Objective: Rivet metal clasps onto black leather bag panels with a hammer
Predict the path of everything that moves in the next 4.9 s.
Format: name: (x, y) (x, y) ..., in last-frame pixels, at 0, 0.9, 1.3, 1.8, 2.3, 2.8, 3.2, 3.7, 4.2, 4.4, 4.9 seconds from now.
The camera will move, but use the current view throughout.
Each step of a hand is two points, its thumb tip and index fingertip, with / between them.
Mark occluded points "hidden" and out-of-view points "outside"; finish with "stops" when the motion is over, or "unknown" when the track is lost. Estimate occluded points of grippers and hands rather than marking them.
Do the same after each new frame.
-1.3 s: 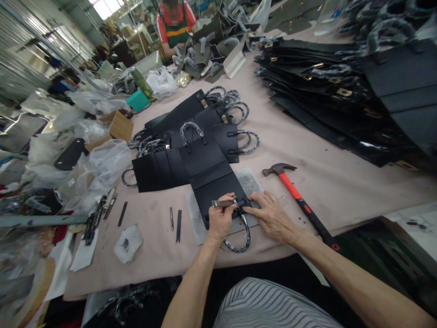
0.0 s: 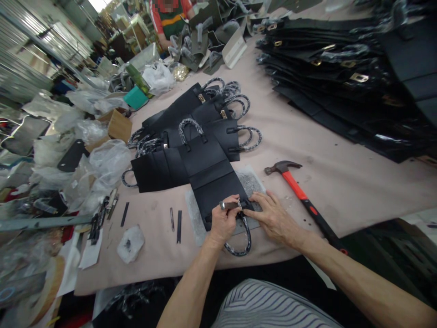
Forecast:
red and black claw hammer: (304, 200) (304, 200) (304, 200) (304, 200) (304, 200) (304, 200) (305, 201) (329, 189) (410, 205) (318, 213) (297, 193)
thick pronged metal punch: (230, 206) (232, 211) (232, 211) (236, 217) (230, 212) (230, 207) (237, 204) (240, 200) (240, 201) (240, 201) (237, 203)
right hand: (261, 215)/(242, 212) (259, 216)/(245, 214) (249, 195)/(245, 194) (239, 194)/(243, 192) (243, 193)/(242, 190) (249, 191)/(247, 188) (304, 210)/(308, 205) (316, 208)/(321, 218) (332, 247)/(350, 250) (309, 232)/(333, 236) (279, 204)/(277, 193)

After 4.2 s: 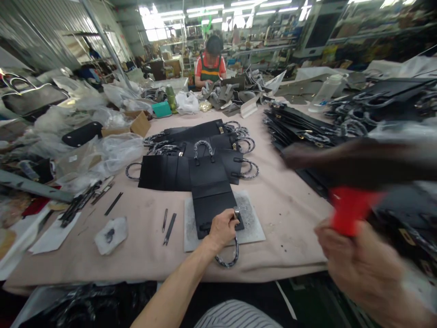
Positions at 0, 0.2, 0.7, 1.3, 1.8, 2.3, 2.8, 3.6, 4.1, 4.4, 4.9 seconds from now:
red and black claw hammer: (345, 223) (296, 232) (281, 221) (285, 227) stops
thick pronged metal punch: (237, 214) (237, 215) (235, 215) (172, 192) (146, 216) stops
flat notched steel chisel: (169, 229) (169, 229) (169, 229) (169, 229) (169, 229) (169, 229) (169, 229) (169, 229) (172, 228) (173, 228) (202, 214)
left hand: (235, 221)/(238, 221) (234, 221)/(239, 221) (238, 220)/(240, 218) (181, 193)/(181, 200) (194, 226)/(193, 226) (205, 232)/(209, 232) (203, 236)/(207, 236) (166, 232)/(165, 233) (173, 235)/(169, 235) (180, 231)/(174, 234) (209, 218)/(204, 215)
right hand: (306, 238)/(315, 250) (290, 240)/(305, 248) (267, 225)/(266, 217) (240, 227)/(236, 217) (232, 224)/(230, 222) (229, 224)/(228, 227) (242, 231)/(236, 237) (236, 228)/(230, 222) stops

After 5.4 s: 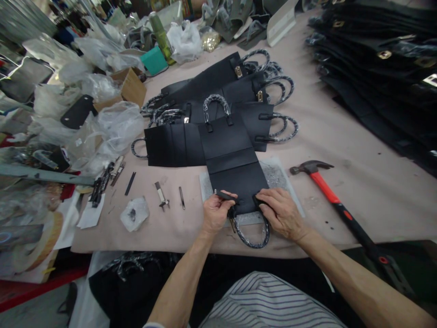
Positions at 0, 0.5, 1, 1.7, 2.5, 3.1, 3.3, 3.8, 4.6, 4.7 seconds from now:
right hand: (263, 205)/(255, 199) (257, 217)/(246, 211) (251, 214)/(241, 208) (242, 196)/(246, 196) (240, 197)/(246, 196) (240, 196)/(246, 196) (246, 192)/(246, 190) (252, 189)/(252, 190) stops

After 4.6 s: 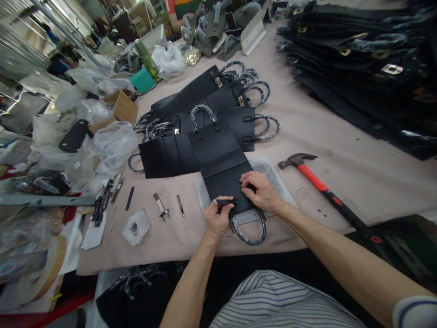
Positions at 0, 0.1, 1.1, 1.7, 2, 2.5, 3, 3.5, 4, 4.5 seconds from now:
red and black claw hammer: (324, 190) (324, 190) (324, 190) (324, 190) (320, 188) (313, 182) (344, 175) (304, 185) (308, 189) (308, 189)
flat notched steel chisel: (224, 202) (224, 202) (228, 203) (229, 202) (232, 200) (230, 198) (232, 196) (232, 199) (231, 197) (224, 202)
right hand: (245, 188)/(245, 190) (245, 188)/(244, 190) (245, 188)/(245, 189) (258, 185)/(258, 184) (308, 186)/(314, 184) (302, 192)/(308, 198) (296, 203)/(306, 209) (295, 183)/(304, 195) (258, 199)/(255, 186) (250, 205)/(244, 191)

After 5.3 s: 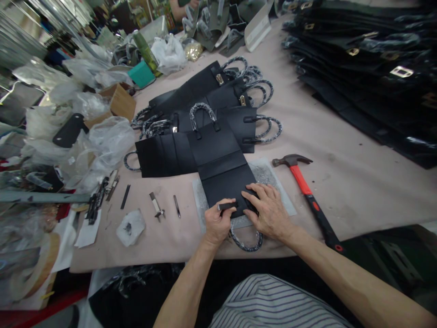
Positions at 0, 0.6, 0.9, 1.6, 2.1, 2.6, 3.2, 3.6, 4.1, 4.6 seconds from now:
red and black claw hammer: (308, 194) (308, 194) (308, 194) (313, 192) (308, 208) (323, 216) (303, 194) stops
flat notched steel chisel: (227, 206) (230, 206) (230, 200) (233, 199) (233, 198) (235, 197) (234, 198) (235, 200) (194, 189) (191, 207)
left hand: (232, 206)/(233, 203) (233, 206)/(237, 204) (234, 204)/(238, 202) (235, 205)/(239, 204) (235, 204)/(239, 203) (235, 204)/(239, 202) (236, 205)/(239, 202) (238, 206)/(239, 202) (200, 186)/(202, 189) (180, 205)/(182, 206)
right hand: (247, 209)/(242, 194) (247, 209)/(242, 194) (258, 205)/(256, 190) (300, 194)/(307, 204) (297, 226)/(316, 230) (315, 241)/(330, 243) (300, 207)/(311, 215) (287, 196)/(287, 188) (245, 209)/(240, 197) (245, 208)/(240, 197)

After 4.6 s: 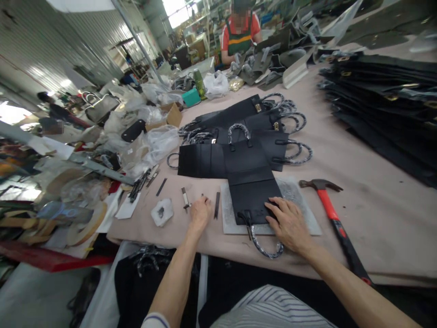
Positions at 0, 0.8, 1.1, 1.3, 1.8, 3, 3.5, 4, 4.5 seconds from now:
red and black claw hammer: (334, 219) (334, 219) (334, 219) (334, 219) (334, 219) hidden (325, 218) (322, 227) (334, 214)
thin round hole punch: (203, 198) (215, 194) (247, 199) (250, 202) (251, 203) (256, 204) (259, 207) stops
left hand: (208, 202)/(208, 203) (220, 195)/(219, 197) (252, 200)/(251, 201) (253, 204)/(253, 204) (253, 204)/(255, 205) (257, 206)/(260, 207) (258, 210)/(262, 209) stops

